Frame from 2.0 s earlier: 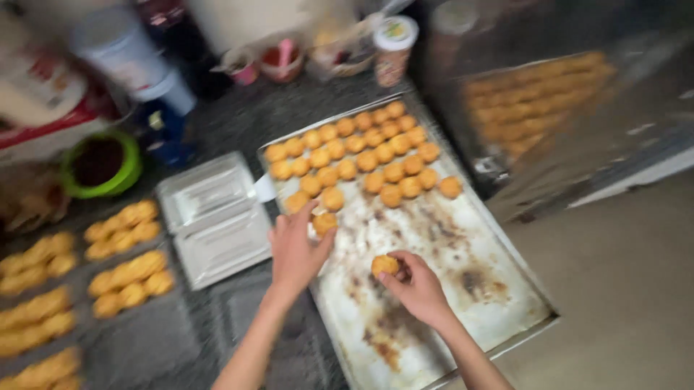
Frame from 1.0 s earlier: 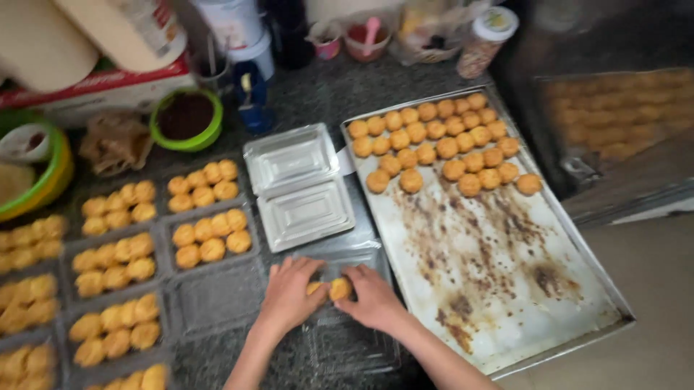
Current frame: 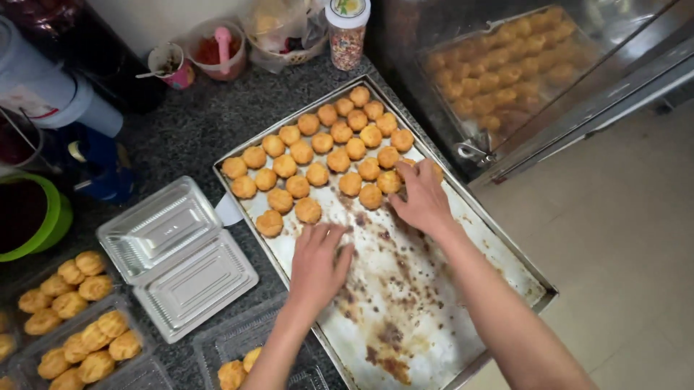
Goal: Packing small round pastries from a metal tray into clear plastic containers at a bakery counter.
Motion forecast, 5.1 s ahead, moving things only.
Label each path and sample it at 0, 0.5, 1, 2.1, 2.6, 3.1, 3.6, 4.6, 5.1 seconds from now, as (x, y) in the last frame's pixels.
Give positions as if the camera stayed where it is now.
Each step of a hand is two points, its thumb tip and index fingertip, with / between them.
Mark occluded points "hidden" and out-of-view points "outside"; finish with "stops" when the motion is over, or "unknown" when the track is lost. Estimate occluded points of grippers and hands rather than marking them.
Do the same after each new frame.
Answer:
round golden pastry: (389, 182) (390, 182) (293, 328) (291, 345) stops
round golden pastry: (350, 184) (350, 184) (350, 184) (350, 184) (353, 180) (351, 214) (212, 348) (222, 345) (222, 345)
round golden pastry: (371, 196) (371, 196) (371, 196) (371, 196) (373, 204) (372, 246) (287, 305) (247, 332) (247, 332)
left hand: (350, 248)/(348, 235) (309, 298)/(306, 278) (213, 360)/(207, 341) (309, 265)/(306, 249) (354, 193)/(347, 173) (358, 220)/(346, 201) (209, 356)/(201, 343) (210, 361)/(205, 345) (317, 217)/(306, 195)
right hand: (389, 200)/(397, 168) (387, 196)/(396, 170) (291, 348)/(291, 315) (378, 234)/(390, 213) (359, 214)/(375, 194) (363, 258)/(369, 234) (274, 326)/(279, 297) (257, 332)/(264, 306) (401, 228)/(408, 213)

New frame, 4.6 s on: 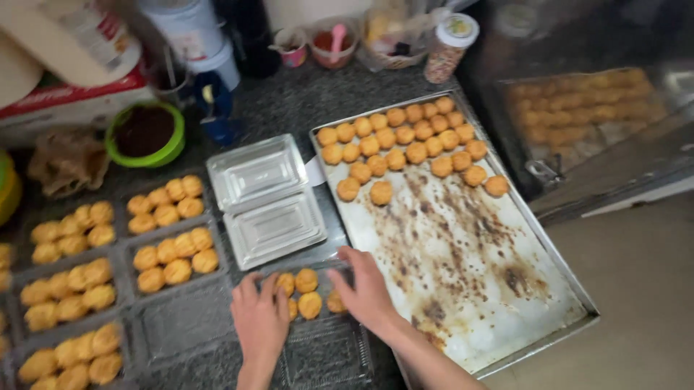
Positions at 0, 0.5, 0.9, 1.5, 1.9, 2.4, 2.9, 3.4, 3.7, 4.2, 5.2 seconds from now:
round golden pastry: (396, 159) (396, 159) (407, 169) (428, 187) (371, 278) (319, 306) (320, 293) (330, 278) (322, 281) (197, 310) (197, 310)
round golden pastry: (474, 175) (474, 175) (477, 173) (475, 194) (391, 267) (339, 301) (343, 289) (347, 273) (336, 275) (216, 302) (216, 302)
clear plastic clamshell container: (317, 323) (317, 323) (317, 323) (317, 323) (317, 323) (317, 323) (317, 323) (317, 323) (317, 323) (316, 323) (200, 359)
left hand: (281, 289)/(278, 276) (402, 191)/(398, 169) (407, 160)/(407, 149) (448, 192)/(433, 164) (384, 284)/(368, 257) (323, 322)/(318, 294) (320, 314)/(318, 276) (328, 295)/(326, 262) (318, 297)/(317, 275) (271, 333)/(266, 318) (199, 374)/(190, 362)
right hand: (334, 271)/(340, 253) (468, 221)/(477, 210) (477, 185)/(486, 163) (473, 192)/(477, 185) (395, 259)/(387, 253) (336, 307)/(329, 290) (338, 310)/(340, 269) (346, 287)/(343, 264) (336, 292)/(333, 271) (350, 298)/(359, 271) (267, 307)/(258, 297)

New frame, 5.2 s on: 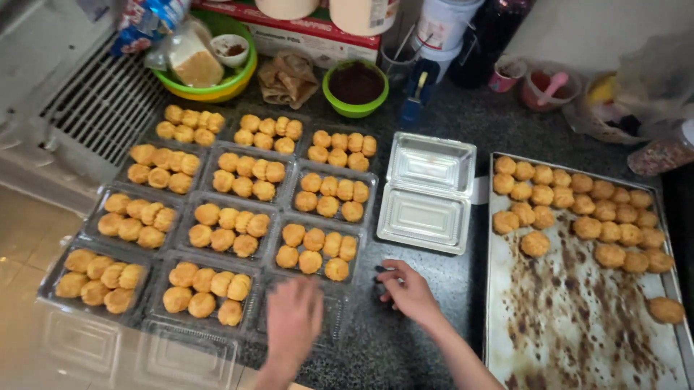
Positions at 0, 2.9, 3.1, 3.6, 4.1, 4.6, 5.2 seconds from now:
clear plastic clamshell container: hidden hidden (532, 342) outside outside stops
round golden pastry: (665, 311) (665, 311) (665, 311) (665, 311) (656, 308) (643, 340) (596, 369)
round golden pastry: (535, 244) (535, 244) (535, 244) (535, 244) (535, 244) (538, 243) (551, 322)
right hand: (388, 278)/(380, 266) (467, 288)/(450, 281) (595, 348)/(573, 336) outside (676, 328)/(682, 296) (660, 349)/(660, 328) outside/(603, 357)

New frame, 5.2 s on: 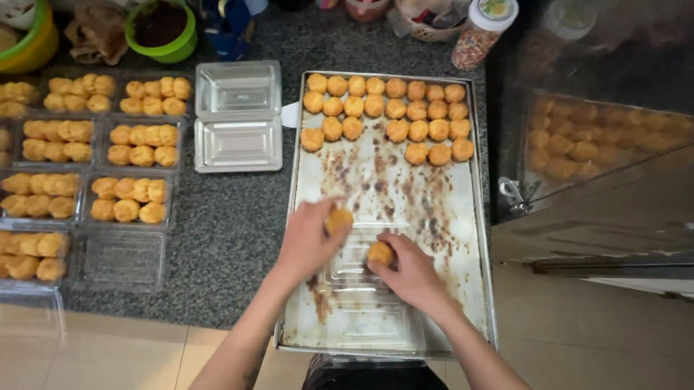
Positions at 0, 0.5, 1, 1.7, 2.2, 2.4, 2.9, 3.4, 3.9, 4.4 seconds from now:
round golden pastry: (381, 255) (366, 271) stops
round golden pastry: (338, 221) (343, 271) stops
round golden pastry: (312, 139) (312, 139) (311, 138) (323, 185) (343, 242) (347, 240) (346, 242) (339, 240) stops
round golden pastry: (416, 153) (416, 153) (416, 153) (413, 155) (398, 252) (393, 266) (391, 273) stops
round golden pastry: (332, 129) (332, 129) (332, 129) (332, 129) (332, 129) (332, 129) (332, 129) (333, 126) (331, 153) (373, 244)
round golden pastry: (439, 155) (439, 155) (439, 155) (439, 155) (439, 155) (439, 155) (439, 155) (439, 155) (436, 153) (427, 208)
left hand: (346, 231)/(339, 204) (348, 277)/(349, 259) (319, 159)/(312, 140) (326, 191)/(320, 170) (342, 252)/(340, 228) (343, 250)/(344, 238) (340, 243)/(336, 239) (333, 139)/(328, 112) (338, 159)/(329, 137) (383, 246)/(371, 232)
right hand: (368, 267)/(376, 241) (360, 286)/(363, 258) (378, 229)/(383, 212) (406, 165)/(414, 152) (389, 264)/(393, 240) (387, 274)/(392, 255) (387, 274)/(391, 261) (416, 229)/(419, 212) (426, 161)/(437, 141) (414, 207)/(430, 195)

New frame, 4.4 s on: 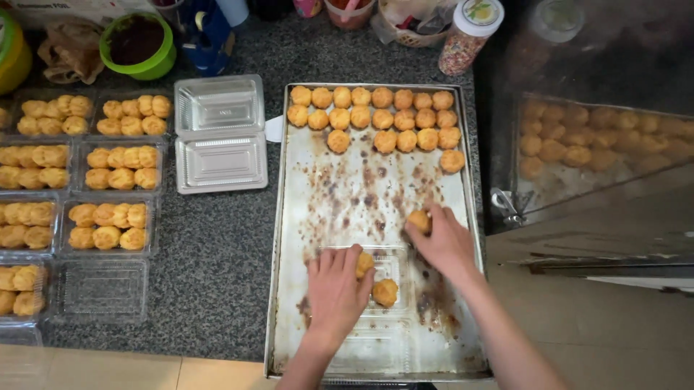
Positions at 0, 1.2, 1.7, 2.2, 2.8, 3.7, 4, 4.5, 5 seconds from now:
clear plastic clamshell container: (363, 312) (363, 312) (363, 312) (363, 312) (363, 312) (363, 312) (363, 312) (325, 305) (108, 339)
round golden pastry: (356, 290) (356, 290) (356, 290) (356, 290) (356, 290) (356, 290) (356, 290) (316, 288) (96, 325)
round golden pastry: (333, 289) (333, 289) (333, 289) (333, 289) (333, 289) (333, 289) (333, 289) (289, 292) (68, 328)
round golden pastry: (328, 262) (328, 262) (328, 262) (328, 262) (328, 262) (328, 262) (328, 262) (281, 266) (66, 300)
round golden pastry: (384, 291) (384, 291) (384, 291) (384, 291) (384, 291) (384, 291) (384, 291) (346, 282) (125, 323)
round golden pastry: (363, 263) (357, 265) (357, 265) (357, 265) (357, 265) (357, 265) (357, 265) (311, 257) (98, 295)
round golden pastry: (419, 222) (452, 263) (446, 256) (394, 263) (402, 267) (387, 265) (389, 266) (350, 250) (136, 293)
round golden pastry: (407, 141) (404, 127) (411, 176) (374, 262) (381, 264) (372, 265) (372, 266) (333, 254) (123, 293)
left hand: (373, 267)/(361, 252) (408, 143)/(414, 129) (410, 183)/(412, 168) (377, 276)/(372, 251) (384, 279)/(379, 249) (363, 281)/(370, 253) (314, 279)/(300, 255) (263, 312)/(264, 298) (27, 347)/(35, 332)
right hand: (404, 224)/(420, 210) (445, 269)/(453, 249) (439, 264)/(445, 242) (388, 279)/(389, 252) (395, 284)/(401, 251) (395, 279)/(395, 263) (410, 277)/(411, 257) (372, 276)/(366, 259) (152, 324)/(153, 303)

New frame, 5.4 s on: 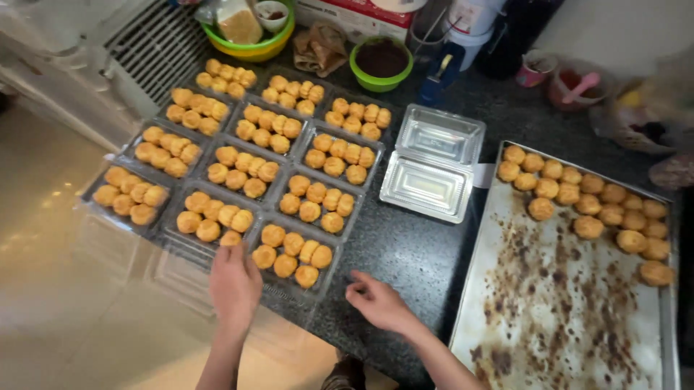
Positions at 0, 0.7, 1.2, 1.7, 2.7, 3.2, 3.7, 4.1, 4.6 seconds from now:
left hand: (251, 258)/(251, 244) (430, 214)/(432, 210) (437, 229)/(435, 220) (453, 233)/(445, 223) (445, 227)/(441, 223) (443, 218)/(439, 220) (452, 208)/(447, 211) (464, 203)/(457, 208) (473, 159)/(468, 167)
right hand: (350, 291)/(351, 272) (408, 302)/(417, 283) (415, 293)/(419, 276) (415, 292)/(420, 274) (430, 252)/(433, 247) (437, 241)/(444, 233) (442, 227)/(446, 229) (433, 233)/(447, 218) (409, 237)/(427, 214)

